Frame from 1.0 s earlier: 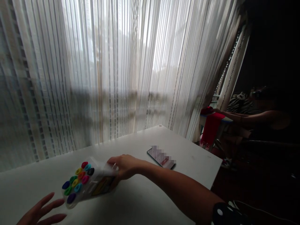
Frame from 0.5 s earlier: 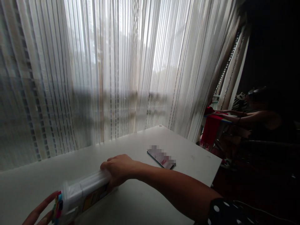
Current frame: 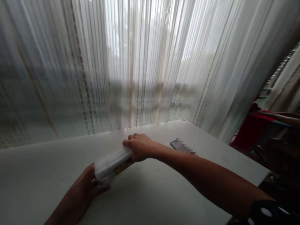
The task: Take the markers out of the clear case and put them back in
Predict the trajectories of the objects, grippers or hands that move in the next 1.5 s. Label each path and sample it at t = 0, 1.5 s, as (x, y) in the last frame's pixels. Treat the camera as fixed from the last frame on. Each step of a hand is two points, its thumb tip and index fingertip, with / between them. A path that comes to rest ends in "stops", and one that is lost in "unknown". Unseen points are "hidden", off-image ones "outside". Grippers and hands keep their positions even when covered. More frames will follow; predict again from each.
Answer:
clear plastic marker case: (115, 166) (123, 150)
right hand: (129, 160)/(126, 148) (134, 146)/(129, 138)

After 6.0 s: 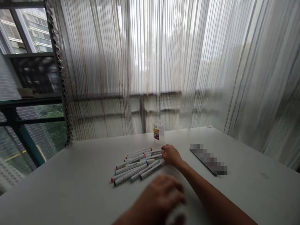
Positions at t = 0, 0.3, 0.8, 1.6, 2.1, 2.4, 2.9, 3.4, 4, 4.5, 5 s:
bunch of white markers: (138, 166) (144, 162) (143, 161) (138, 160) (138, 157) stops
white marker with green ends: hidden hidden (152, 158) (150, 159) (152, 159) (151, 159) (150, 158) (152, 160) (142, 163) (141, 164) (142, 161)
left hand: (166, 190)/(170, 178) (138, 170)/(136, 155) (134, 165)/(134, 158) (139, 169)/(139, 158) (134, 167)/(132, 168) (134, 165)/(132, 168) (135, 168)/(134, 170) (134, 168)/(133, 170) (132, 161)/(134, 158) (133, 164)/(134, 162) (134, 163)/(136, 162)
right hand: (163, 151)/(161, 149) (160, 155)/(159, 152) (163, 158)/(161, 156) (150, 162)/(151, 161) (155, 162)/(155, 165) (153, 163)/(152, 165) (152, 162)/(151, 165) (159, 160)/(157, 164) (146, 163)/(148, 170) (145, 164)/(147, 171) (145, 159)/(151, 167)

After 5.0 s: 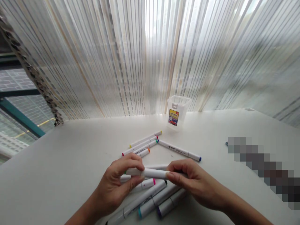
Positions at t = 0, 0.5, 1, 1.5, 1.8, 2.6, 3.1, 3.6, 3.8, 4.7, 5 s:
left hand: (142, 175)/(144, 172) (141, 178)/(145, 172) (141, 181)/(143, 173) (141, 182)/(143, 173) (141, 182)/(143, 173) (141, 181)/(142, 175) (140, 180)/(139, 176) (140, 179)/(139, 176) (141, 180)/(140, 175) (140, 181)/(142, 173) (141, 181)/(143, 174)
right hand: (164, 174)/(174, 185) (164, 181)/(166, 184) (166, 188)/(167, 182) (166, 189)/(167, 182) (165, 189)/(167, 182) (164, 185)/(167, 182) stops

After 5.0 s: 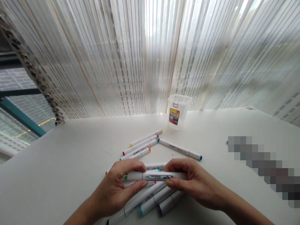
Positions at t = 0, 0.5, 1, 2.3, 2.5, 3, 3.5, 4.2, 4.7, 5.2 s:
white marker with green ends: (157, 176) (157, 175) (158, 174) (158, 168) (154, 160) (158, 160) (161, 163) (162, 161) (159, 168) (156, 161)
left hand: (142, 179)/(144, 172) (142, 179)/(144, 171) (134, 178)/(144, 168) (133, 164)/(134, 160) (128, 155)/(131, 149) (131, 156)/(133, 151) (135, 160)/(137, 158) (135, 160)/(137, 156) (140, 169)/(143, 163) (136, 164)/(139, 158)
right hand: (165, 182)/(168, 181) (165, 181)/(168, 180) (166, 179)/(168, 179) (167, 174)/(167, 177) (167, 169)/(167, 174) (169, 166)/(167, 171) (168, 164)/(170, 171) (168, 164)/(169, 167) (168, 171)/(167, 171) (170, 161)/(171, 168)

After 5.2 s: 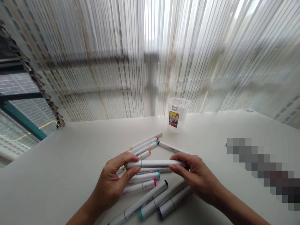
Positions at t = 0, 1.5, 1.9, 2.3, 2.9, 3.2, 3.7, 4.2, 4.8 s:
white marker with green ends: (156, 164) (156, 161) (156, 157) (155, 158) (150, 165) (152, 161) (151, 163) (149, 166) (153, 158)
left hand: (136, 167)/(138, 161) (135, 164)/(136, 160) (131, 161)/(133, 156) (132, 160)/(133, 156) (137, 168)/(139, 163) (135, 165)/(135, 159) (135, 165)/(136, 160) (137, 168)/(138, 163) (130, 160)/(131, 154)
right hand: (170, 163)/(170, 171) (173, 158)/(171, 161) (179, 147)/(183, 158) (178, 149)/(180, 160) (171, 160)/(172, 164) (175, 151)/(180, 166) (173, 158)/(173, 162) (172, 159)/(173, 167) (176, 152)/(177, 156)

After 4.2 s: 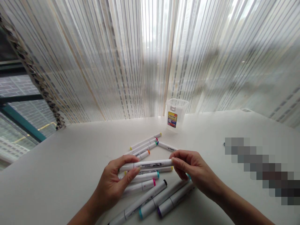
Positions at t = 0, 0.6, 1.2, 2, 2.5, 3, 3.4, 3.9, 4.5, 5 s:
white marker with green ends: (148, 165) (151, 157) (151, 158) (148, 163) stops
left hand: (136, 167)/(137, 162) (129, 160)/(130, 154) (131, 160)/(132, 156) (134, 165)/(135, 160) (135, 165)/(135, 161) (135, 166)/(136, 163) (135, 164)/(134, 163) (134, 163)/(132, 160) (134, 164)/(133, 160) (136, 166)/(136, 162)
right hand: (170, 158)/(171, 165) (173, 151)/(174, 155) (173, 150)/(176, 160) (170, 156)/(175, 167) (168, 158)/(177, 167) (167, 164)/(177, 165) (167, 165)/(176, 165) (169, 156)/(175, 166) (167, 162)/(174, 164) (169, 165)/(174, 166)

